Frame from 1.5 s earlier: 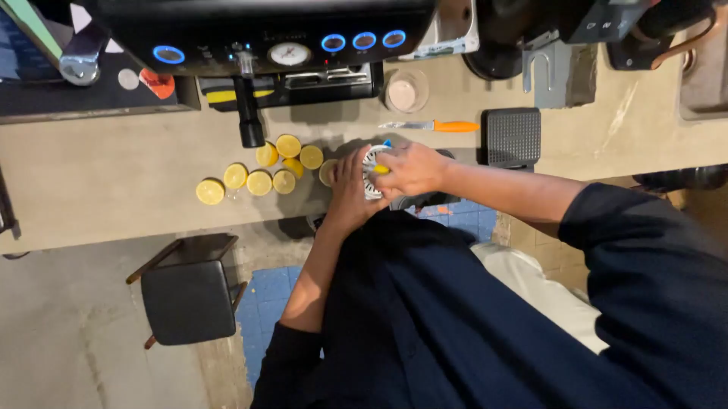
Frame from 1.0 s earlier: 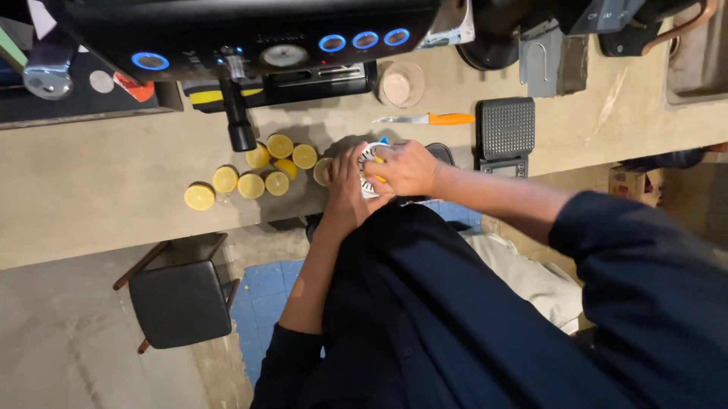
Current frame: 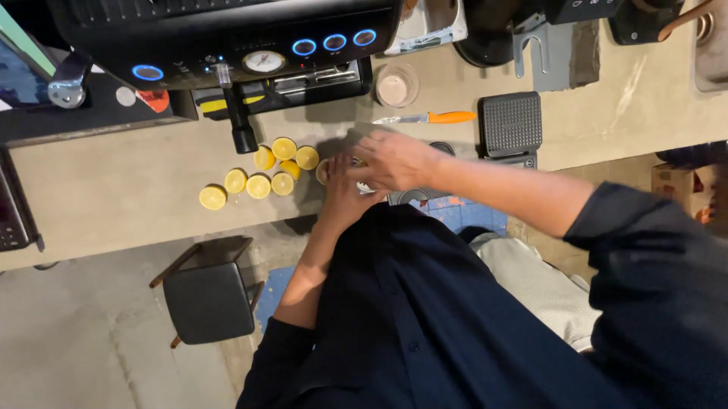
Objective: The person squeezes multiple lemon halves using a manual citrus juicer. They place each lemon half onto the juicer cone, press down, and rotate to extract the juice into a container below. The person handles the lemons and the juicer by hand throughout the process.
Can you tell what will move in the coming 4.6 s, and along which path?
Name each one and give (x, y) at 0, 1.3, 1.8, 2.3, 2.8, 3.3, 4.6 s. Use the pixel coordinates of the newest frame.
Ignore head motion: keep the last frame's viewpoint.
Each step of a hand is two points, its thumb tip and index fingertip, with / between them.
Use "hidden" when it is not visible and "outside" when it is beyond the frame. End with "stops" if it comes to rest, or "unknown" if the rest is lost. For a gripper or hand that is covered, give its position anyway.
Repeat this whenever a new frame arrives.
right hand: (362, 180)/(350, 172) (363, 178)/(368, 170) (356, 176)/(356, 167) (345, 169)/(348, 159) (357, 177)/(353, 167) (350, 166)/(356, 162) (358, 178)/(354, 171)

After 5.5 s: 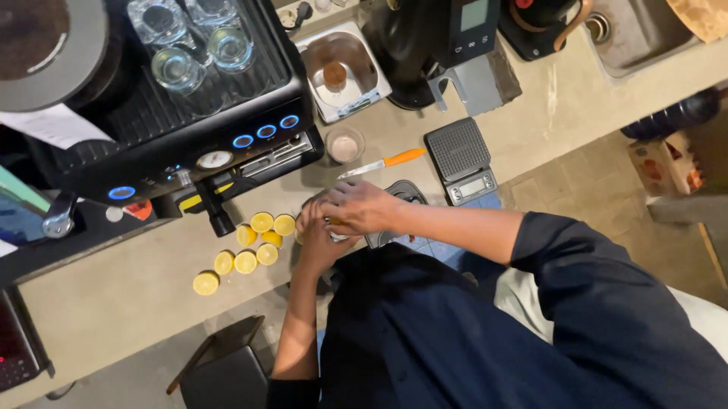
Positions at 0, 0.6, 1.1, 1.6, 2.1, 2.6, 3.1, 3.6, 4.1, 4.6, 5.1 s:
right hand: (323, 228)/(325, 211) (325, 228)/(331, 221) (321, 221)/(327, 215) (327, 222)/(332, 219) (321, 215)/(326, 211) (328, 232)/(326, 223) (323, 214)/(332, 211) (331, 220)/(320, 208) (326, 218)/(328, 213) (320, 227)/(324, 205) (338, 228)/(323, 218)

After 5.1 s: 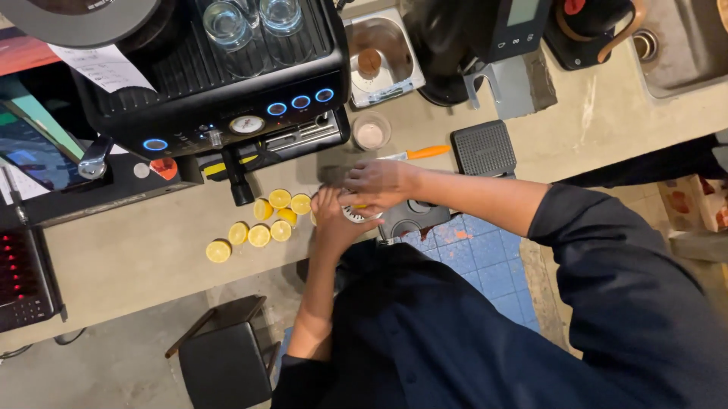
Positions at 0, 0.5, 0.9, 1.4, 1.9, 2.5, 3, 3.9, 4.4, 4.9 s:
left hand: (382, 224)/(351, 192) (374, 226)/(351, 175) (370, 224)/(348, 171) (371, 229)/(347, 175) (370, 227)/(349, 184) (374, 231)/(356, 190) (370, 231)/(352, 188) (373, 238)/(369, 186) (376, 239)/(358, 180) (354, 242)/(364, 179)
right hand: (355, 212)/(341, 200) (347, 208)/(348, 203) (340, 198)/(346, 192) (339, 203)/(347, 199) (332, 207)/(342, 188) (336, 207)/(352, 203) (344, 212)/(356, 203) (368, 221)/(360, 206) (381, 222)/(379, 194) (346, 220)/(350, 211)

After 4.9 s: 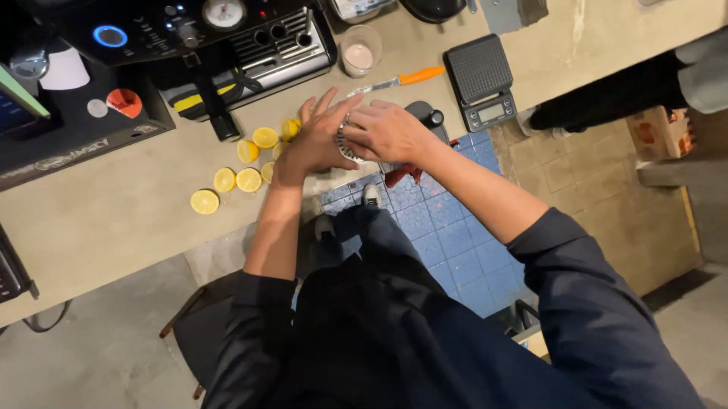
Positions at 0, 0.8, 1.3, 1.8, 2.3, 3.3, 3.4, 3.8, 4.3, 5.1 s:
left hand: (355, 173)/(359, 101) (368, 166)/(352, 115) (368, 167)/(354, 109) (364, 164)/(348, 122) (365, 165)/(345, 118) (368, 163)/(349, 123) (367, 161)/(348, 118) (362, 163)/(351, 117) (362, 154)/(348, 118) (361, 154)/(343, 109)
right hand: (347, 144)/(349, 135) (338, 143)/(347, 135) (335, 127)/(349, 129) (338, 126)/(329, 124) (337, 133)/(335, 138) (334, 135)/(325, 133) (331, 134)/(309, 129) (347, 126)/(347, 123) (352, 123)/(346, 112) (334, 117)/(329, 114)

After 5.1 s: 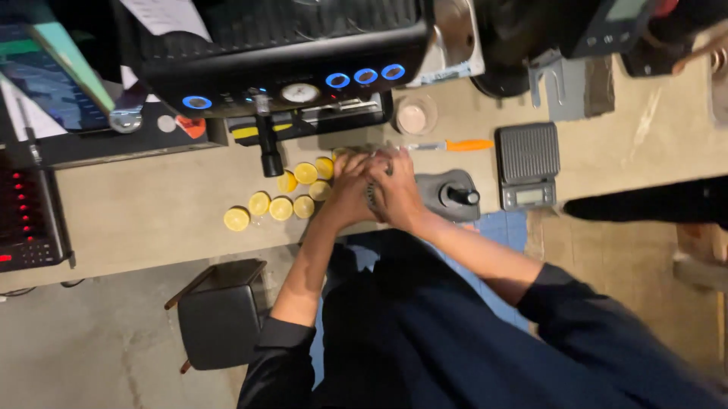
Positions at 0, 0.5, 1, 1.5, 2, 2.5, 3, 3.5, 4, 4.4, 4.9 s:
right hand: (374, 180)/(370, 177) (373, 205)/(375, 194) (372, 185)/(377, 180) (377, 209)/(384, 199) (375, 184)/(386, 190) (377, 211)/(388, 207) (373, 177)/(383, 185) (378, 201)/(371, 188) (372, 186)/(383, 170) (375, 198)/(381, 194) (372, 198)/(381, 182)

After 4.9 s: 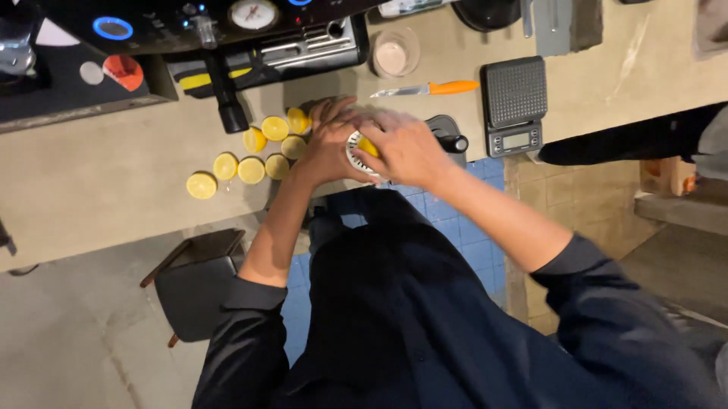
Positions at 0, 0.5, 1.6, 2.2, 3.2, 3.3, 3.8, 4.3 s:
lemon half: (369, 147) hidden (369, 148) hidden (376, 164) stops
white manual citrus juicer: (370, 151) (366, 146) (369, 154) (369, 155) (375, 162) (375, 161) (375, 167) (373, 169)
left hand: (379, 178)/(368, 125) (374, 182)/(350, 88) (379, 186)/(359, 99) (381, 188)/(359, 100) (386, 189)/(369, 140) (384, 188)/(368, 139) (390, 200)/(370, 144) (387, 195)/(366, 144)
right hand: (352, 152)/(361, 134) (353, 141)/(362, 138) (352, 146)/(381, 151) (361, 141)/(368, 147) (383, 172)/(378, 152) (384, 171)/(374, 152) (377, 173)/(365, 147) (357, 170)/(368, 162)

